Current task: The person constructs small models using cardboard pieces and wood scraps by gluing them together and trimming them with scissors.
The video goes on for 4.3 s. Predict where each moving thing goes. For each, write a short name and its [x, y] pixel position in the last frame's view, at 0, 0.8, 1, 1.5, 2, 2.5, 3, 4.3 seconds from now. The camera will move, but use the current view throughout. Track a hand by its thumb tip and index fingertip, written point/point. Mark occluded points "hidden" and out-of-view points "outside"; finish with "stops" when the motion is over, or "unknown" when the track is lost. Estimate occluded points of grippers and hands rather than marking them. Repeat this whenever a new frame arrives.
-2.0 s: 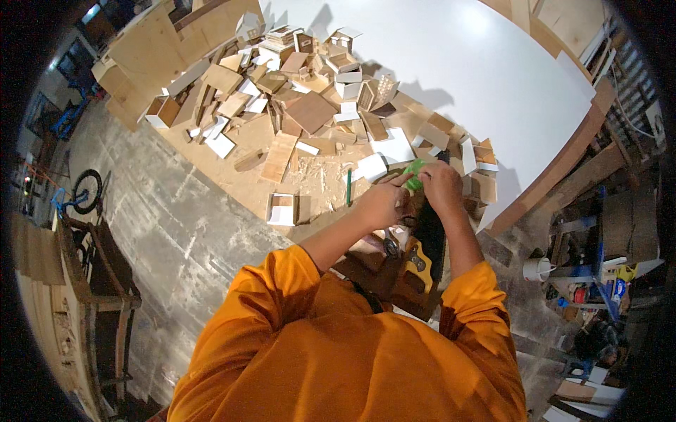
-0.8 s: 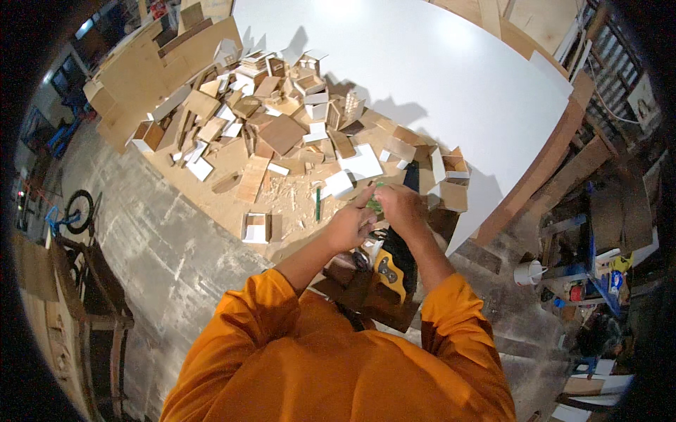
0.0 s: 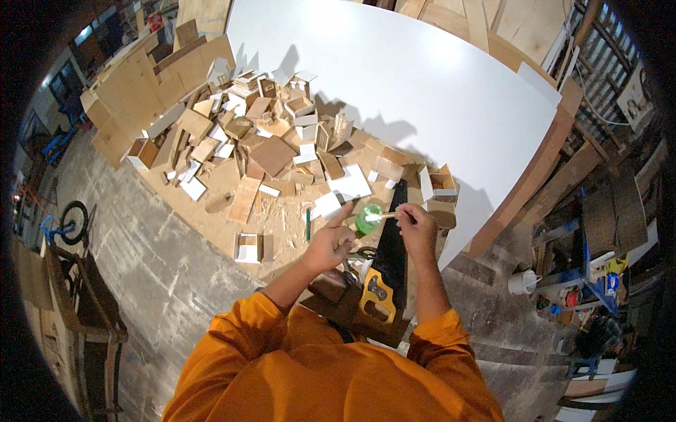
wooden glue applicator stick: [384, 215] [370, 235] [367, 239] [390, 251] [382, 262] [375, 254] [391, 217] [377, 214]
small thin wood piece: [354, 246] [351, 246] [349, 247] [337, 243] [345, 268] [345, 271] [330, 257] [253, 269]
left hand: [351, 246]/[350, 240] [349, 245]/[347, 244] [347, 245]/[347, 245] [334, 241]/[333, 240] [344, 269]/[346, 264] [343, 269]/[346, 264] [324, 255]/[324, 252] [265, 283]/[248, 260]
right hand: [399, 213]/[398, 209] [387, 247]/[387, 242] [384, 255]/[386, 251] [408, 264]/[411, 259] [402, 263]/[402, 250] [392, 259]/[393, 251] [402, 228]/[404, 223] [269, 279]/[263, 270]

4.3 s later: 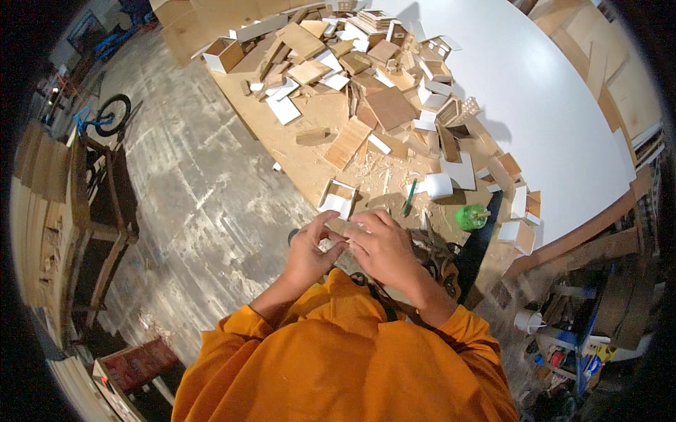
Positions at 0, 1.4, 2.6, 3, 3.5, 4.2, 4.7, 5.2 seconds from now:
small thin wood piece: [339, 227] [330, 210] [331, 213] [330, 211] [329, 211] [331, 211] [336, 210] [340, 211]
left hand: [343, 245]/[334, 214] [315, 212]/[317, 196] [318, 217]/[323, 200] [319, 214]/[333, 197] stops
right hand: [357, 245]/[353, 233] [345, 211]/[345, 209] [342, 216]/[341, 209] [342, 215]/[341, 210] [343, 213]/[344, 214] [344, 219]/[344, 214] [349, 216]/[347, 204] [362, 221]/[363, 207]

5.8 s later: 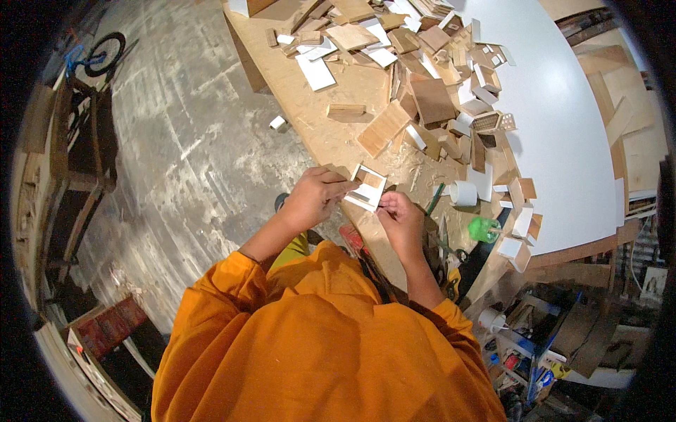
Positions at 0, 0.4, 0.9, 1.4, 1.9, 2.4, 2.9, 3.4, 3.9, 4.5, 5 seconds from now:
small white-backed veneer rectangle: [372, 179] [372, 179] [372, 179] [372, 179] [372, 179] [372, 179] [372, 179] [372, 179] [370, 180] [369, 177] [385, 162]
right hand: [379, 211]/[381, 198] [373, 209]/[372, 196] [368, 208]/[369, 203] [387, 207]/[392, 188] [380, 209]/[381, 204] [380, 203]/[381, 198] [378, 202]/[379, 195] [377, 203]/[378, 198] [378, 189]/[382, 177] [379, 174]/[380, 168] [391, 168]/[392, 164]

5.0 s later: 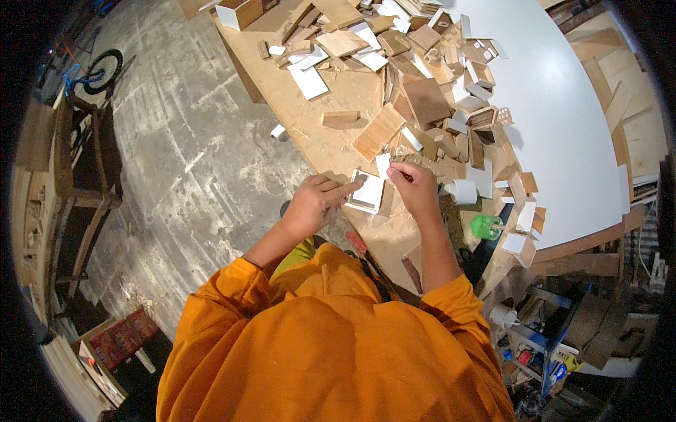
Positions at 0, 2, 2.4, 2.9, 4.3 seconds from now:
small white-backed veneer rectangle: [383, 166] [383, 257] [388, 275] [406, 286] [391, 262]
left hand: [339, 202]/[358, 185] [383, 258]/[386, 258] [392, 280]/[398, 273] [400, 286]/[409, 277] [390, 263]/[392, 263]
right hand: [389, 172]/[390, 167] [441, 269]/[456, 252] [444, 273]/[447, 257] [417, 283]/[410, 286] [444, 260]/[455, 241]

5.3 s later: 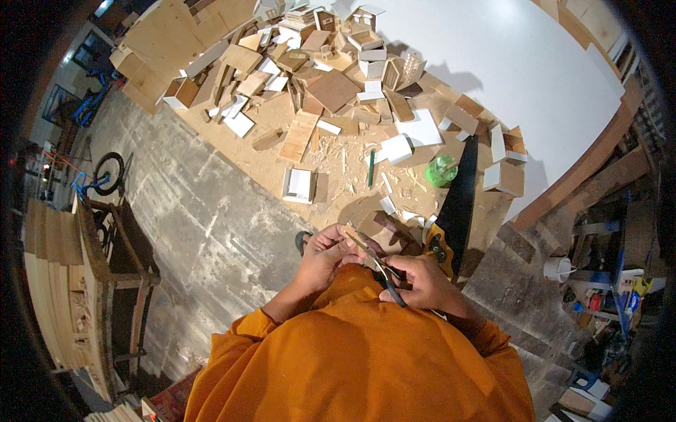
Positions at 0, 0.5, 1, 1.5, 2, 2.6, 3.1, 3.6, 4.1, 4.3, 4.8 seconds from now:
small white-backed veneer rectangle: [355, 237] [355, 243] [351, 251] [357, 255] [359, 248] [362, 253] [352, 242] [352, 241] [349, 240] [349, 240] [364, 264]
black-handled scissors: [378, 265] [378, 270] [374, 273] [378, 278] [388, 261] [386, 245] [374, 265] [376, 263] [377, 262] [384, 258] [396, 238]
left hand: [351, 239]/[355, 237] [352, 245]/[358, 241] [350, 252]/[355, 251] [356, 259]/[360, 264] [352, 248]/[357, 246] [361, 253]/[365, 249] [351, 240]/[352, 239] [352, 241]/[355, 241] [350, 240]/[352, 237] [349, 242]/[349, 237] [364, 265]/[365, 251]
right hand: [382, 297]/[382, 267] [375, 299]/[382, 274] [374, 306]/[382, 283] [374, 306]/[382, 281] [372, 283]/[381, 272] [369, 264]/[373, 249] [364, 299]/[379, 270] [368, 289]/[387, 277] [367, 284]/[382, 274] [367, 283]/[379, 267] [372, 269]/[374, 249]

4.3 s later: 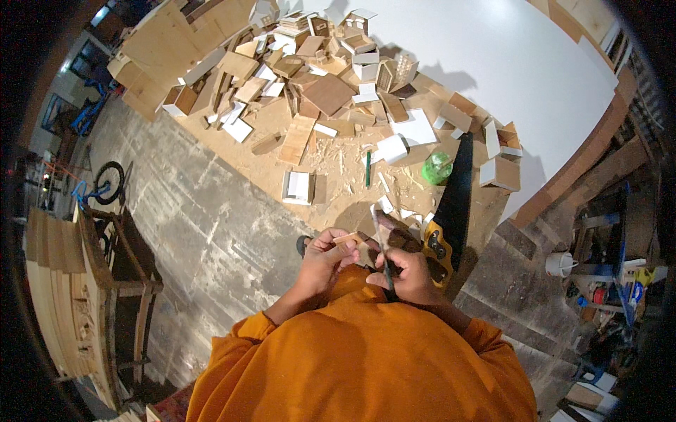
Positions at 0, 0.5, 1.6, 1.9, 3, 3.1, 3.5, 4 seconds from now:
small white-backed veneer rectangle: [349, 238] [364, 261] [347, 232] [348, 235] [356, 241] [356, 241] [360, 248] [365, 254]
black-handled scissors: [383, 254] [394, 234] [372, 261] [372, 263] [379, 265] stops
left hand: [349, 241]/[349, 236] [363, 262]/[365, 248] [344, 232]/[344, 237] [343, 236]/[344, 239] [357, 244]/[361, 240] [357, 244]/[361, 240] [360, 250]/[366, 247] [365, 257]/[368, 256]
right hand: [367, 280]/[379, 264] [371, 266]/[373, 247] [363, 290]/[376, 267] [364, 293]/[370, 262] [364, 294]/[378, 271] [363, 293]/[376, 268] [367, 295]/[384, 271] [365, 294]/[375, 265]

